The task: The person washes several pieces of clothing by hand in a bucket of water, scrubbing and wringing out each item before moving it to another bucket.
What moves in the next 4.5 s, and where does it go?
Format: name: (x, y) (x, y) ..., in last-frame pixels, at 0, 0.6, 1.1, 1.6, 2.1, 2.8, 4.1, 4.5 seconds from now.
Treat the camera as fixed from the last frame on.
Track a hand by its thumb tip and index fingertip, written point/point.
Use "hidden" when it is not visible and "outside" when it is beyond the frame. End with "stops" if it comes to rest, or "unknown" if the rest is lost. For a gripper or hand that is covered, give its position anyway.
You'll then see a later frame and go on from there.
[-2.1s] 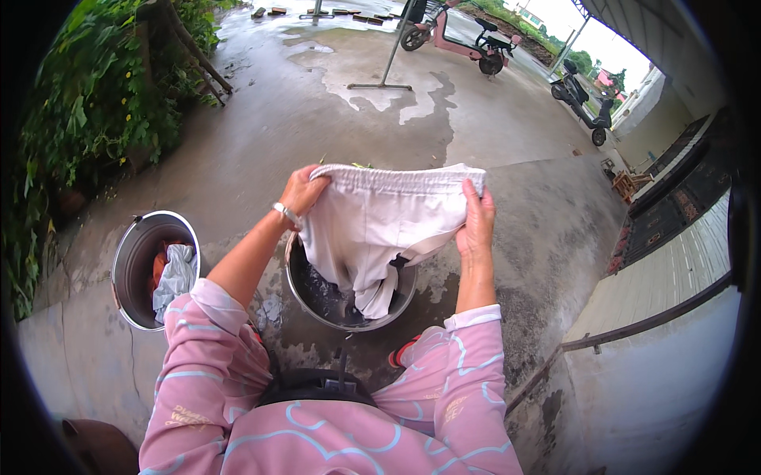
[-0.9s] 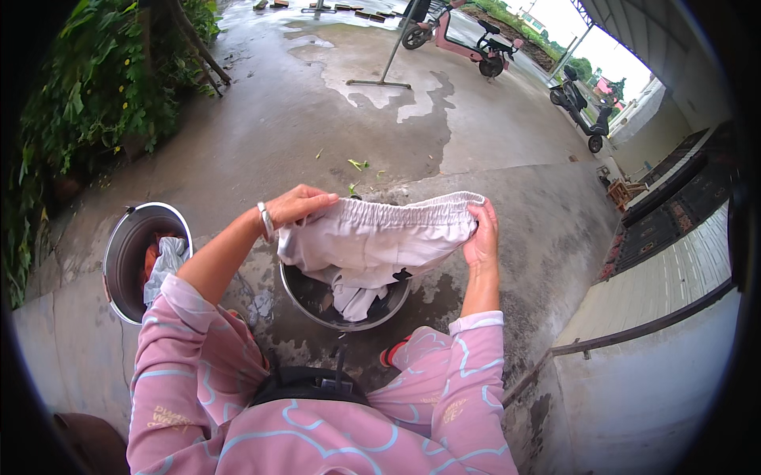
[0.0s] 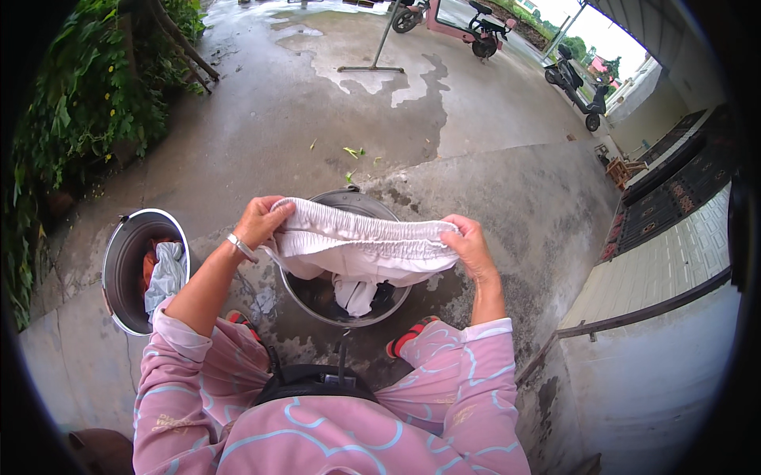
white trousers with black trim: (363, 247) (360, 244) (358, 246) (366, 256) (365, 250) (365, 249) (361, 254) (347, 256)
left hand: (295, 206)/(301, 212) (286, 208)/(292, 208) (283, 207)/(287, 208) (274, 250)/(286, 238) (275, 224)/(279, 218) (297, 229)/(302, 236) (300, 211)/(301, 222) (300, 217)/(306, 222)
right hand: (445, 231)/(443, 230) (446, 222)/(439, 222) (439, 226)/(433, 227) (450, 222)/(441, 215) (457, 227)/(452, 225) (469, 219)/(463, 226) (432, 227)/(435, 233) (423, 249)/(421, 242)

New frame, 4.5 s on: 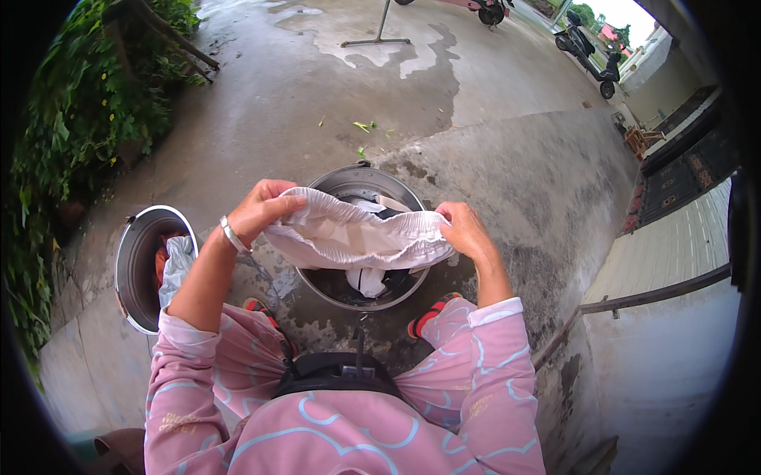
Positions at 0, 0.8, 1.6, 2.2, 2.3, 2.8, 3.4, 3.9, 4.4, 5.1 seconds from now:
white trousers with black trim: (359, 237) (366, 239) (387, 240) (363, 254) (369, 249) (366, 254) (371, 251) (373, 246) (376, 234) (363, 253)
left hand: (303, 200)/(311, 205) (293, 207)/(299, 200) (341, 230)/(345, 239) (354, 246)/(357, 250) (346, 248)/(349, 250) (357, 250)/(360, 251) (347, 258)/(354, 253) (348, 251)/(357, 238) (335, 225)/(334, 214) (354, 248)/(349, 244)
right hand: (441, 225)/(439, 217) (416, 209)/(400, 203) (439, 196)/(440, 195) (376, 251)/(381, 244) (391, 242)/(398, 242) (387, 252)/(393, 251) (405, 245)/(424, 242) (415, 239)/(434, 237) (426, 209)/(438, 212) (364, 259)/(371, 243)

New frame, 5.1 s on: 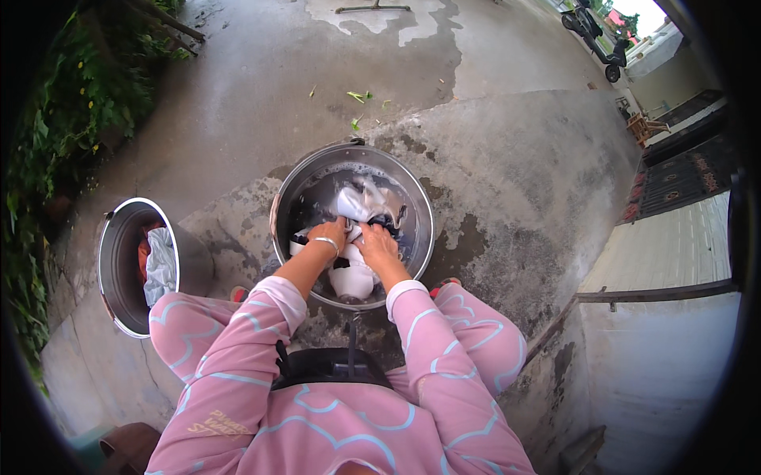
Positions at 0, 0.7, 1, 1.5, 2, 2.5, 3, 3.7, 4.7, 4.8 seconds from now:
white trousers with black trim: (354, 237) (348, 231) (366, 210) (362, 215) (407, 82) (327, 123) (380, 194) (340, 211) (321, 198) (320, 198)
left hand: (344, 232)/(339, 227) (341, 188)/(336, 187) (376, 152)/(384, 132) (382, 150)/(366, 139) unknown
right hand: (355, 244)/(362, 226) (366, 204)/(365, 201) (407, 165)/(398, 152) (398, 161)/(406, 131) (339, 217)/(358, 165) (431, 136)/(420, 128) (446, 137)/(415, 126) (368, 139)/(374, 102) (337, 202)/(359, 102) (339, 205)/(353, 117)

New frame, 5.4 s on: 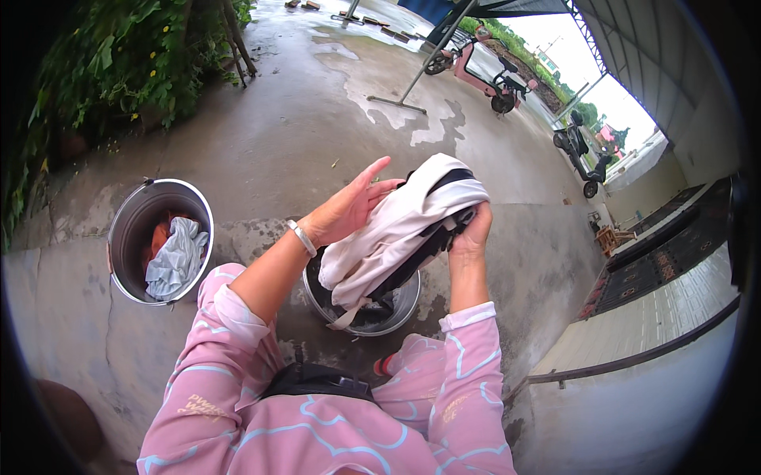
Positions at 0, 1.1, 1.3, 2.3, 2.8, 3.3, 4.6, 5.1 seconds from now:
white trousers with black trim: (404, 226) (379, 247) (382, 256) (383, 255) (374, 260) (370, 257) (378, 256) (385, 254)
left hand: (368, 175)/(395, 161) (384, 253)/(394, 255) (388, 259)/(397, 265) (390, 261)/(395, 244) (384, 266)/(375, 248) (381, 260)/(362, 235) (389, 273)/(375, 211) (391, 274)/(376, 214)
right hand: (478, 189)/(461, 172) (435, 217)/(424, 195) (428, 219)/(413, 201) (423, 226)/(412, 204) (382, 221)/(388, 224) (379, 214)/(385, 214) (406, 255)/(407, 231) (412, 248)/(412, 236)

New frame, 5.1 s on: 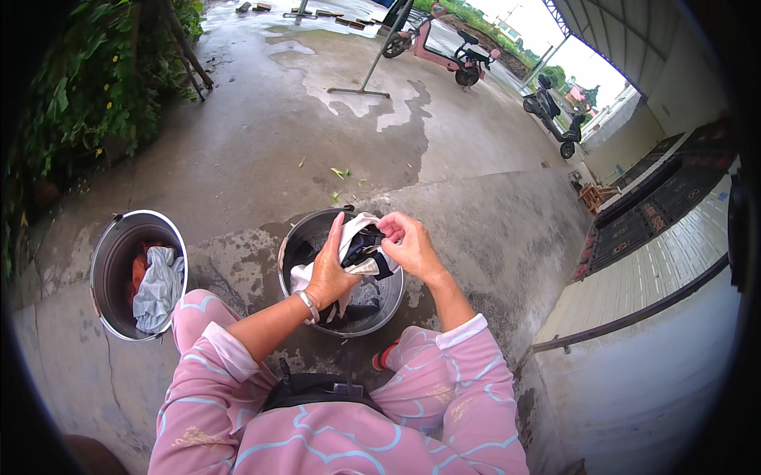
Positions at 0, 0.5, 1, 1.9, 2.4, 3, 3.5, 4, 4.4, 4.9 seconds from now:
white trousers with black trim: (357, 252) (360, 264) (355, 261) (367, 261) (361, 265) (360, 254) (370, 261) (357, 245) (355, 242) (357, 257)
left hand: (367, 271)/(341, 212) (372, 281)/(353, 223) (371, 274)/(347, 215) (368, 276)/(359, 235) (366, 274)/(363, 238) (357, 256)/(359, 241) (371, 265)/(381, 266) (375, 262)/(347, 236) (358, 242)/(368, 245) (374, 243)/(380, 250)
right hand: (384, 241)/(382, 228) (372, 232)/(365, 225) (363, 267)/(361, 263) (389, 224)/(392, 213) (373, 246)/(374, 241) (412, 210)/(412, 202) (410, 224)/(382, 204) (365, 207)/(378, 199) (408, 167)/(359, 167) (360, 209)/(355, 201)

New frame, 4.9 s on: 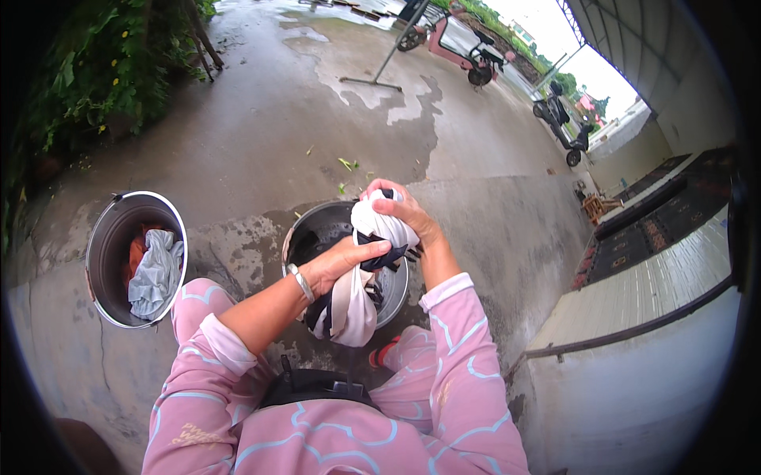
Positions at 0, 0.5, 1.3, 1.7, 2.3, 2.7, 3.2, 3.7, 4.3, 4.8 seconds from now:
white trousers with black trim: (369, 255) (356, 262) (344, 264) (341, 252) (332, 210) (355, 225) (360, 278) (347, 264) (347, 256) (345, 265)
left hand: (389, 243)/(392, 250) (383, 245)/(382, 236) (373, 240)/(366, 233) (366, 224)/(360, 223) (343, 183)/(361, 198) (369, 249)/(371, 209) (377, 234)/(381, 228) (362, 243)/(370, 247) (350, 233)/(358, 239) (355, 252)/(358, 257)
right hand: (376, 206)/(370, 197) (345, 204)/(349, 202) (339, 192)/(347, 192) (326, 183)/(340, 171) (335, 262)/(345, 240) (397, 232)/(401, 216) (391, 224)/(392, 219) (384, 270)/(395, 209) (383, 221)/(380, 206) (376, 223)/(376, 203)

